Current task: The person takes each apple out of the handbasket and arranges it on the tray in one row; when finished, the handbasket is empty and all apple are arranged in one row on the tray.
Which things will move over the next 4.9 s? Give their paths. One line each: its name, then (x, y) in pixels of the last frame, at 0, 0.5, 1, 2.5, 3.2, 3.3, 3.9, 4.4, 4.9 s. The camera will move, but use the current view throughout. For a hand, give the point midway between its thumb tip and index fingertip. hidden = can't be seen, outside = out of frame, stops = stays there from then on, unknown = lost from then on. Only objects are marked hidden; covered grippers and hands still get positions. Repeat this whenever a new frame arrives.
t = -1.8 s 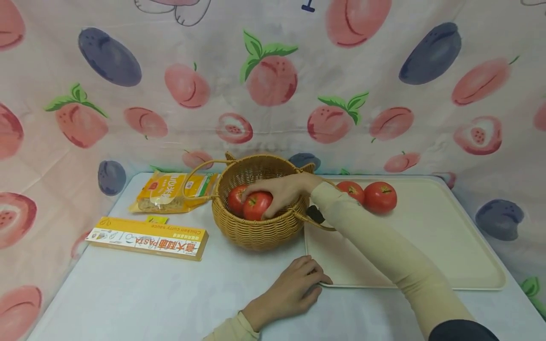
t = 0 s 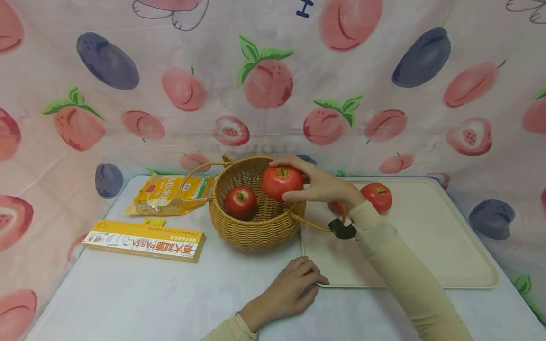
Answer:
red apple: (282, 183) (295, 180) (314, 181) (365, 188) (379, 188) (381, 188) (392, 187) (400, 186) (404, 189)
right hand: (279, 180) (293, 176) (314, 178) (364, 183) (378, 182) (379, 182) (391, 180) (399, 180) (405, 182)

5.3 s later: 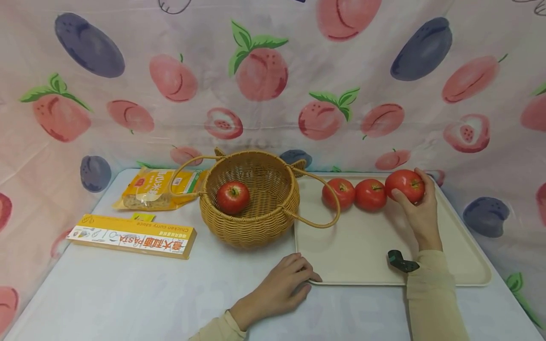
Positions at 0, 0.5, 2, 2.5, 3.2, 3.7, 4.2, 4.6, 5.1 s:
right hand: (405, 180) (407, 181) (409, 181) (406, 170) (364, 162) (327, 165) (294, 179) (277, 185) (267, 190)

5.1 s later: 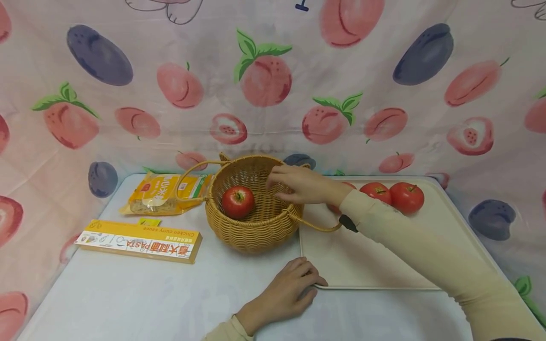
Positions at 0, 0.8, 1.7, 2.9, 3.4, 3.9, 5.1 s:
red apple: (238, 202) (238, 202) (237, 203) hidden hidden (248, 206) (261, 185)
right hand: (272, 194) (247, 207) (239, 213) unknown

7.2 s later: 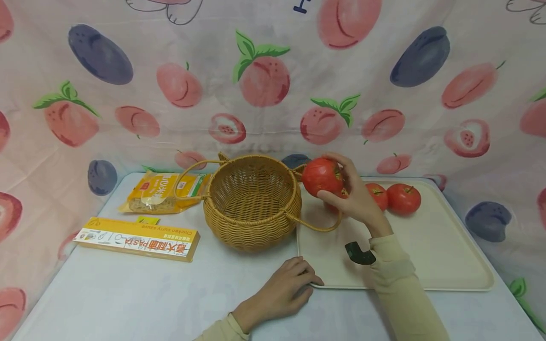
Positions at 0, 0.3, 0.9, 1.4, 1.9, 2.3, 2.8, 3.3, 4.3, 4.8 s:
red apple: (323, 178) (336, 182) (356, 182) (369, 182) (388, 181) (404, 180) (420, 182) (430, 184) (445, 192) (439, 197)
right hand: (325, 173) (339, 179) (354, 176) (368, 175) (387, 172) (405, 171) (419, 172) (432, 174) (448, 181) (442, 184)

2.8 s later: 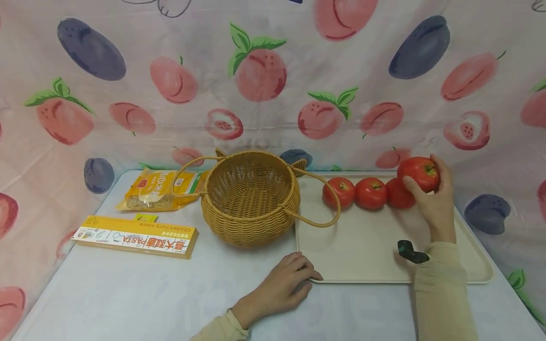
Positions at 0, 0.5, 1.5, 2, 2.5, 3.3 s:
red apple: (419, 176) (430, 178) (444, 186) (439, 191) (436, 193) hidden
right hand: (419, 167) (431, 168) (447, 175) (442, 178) (436, 181) unknown

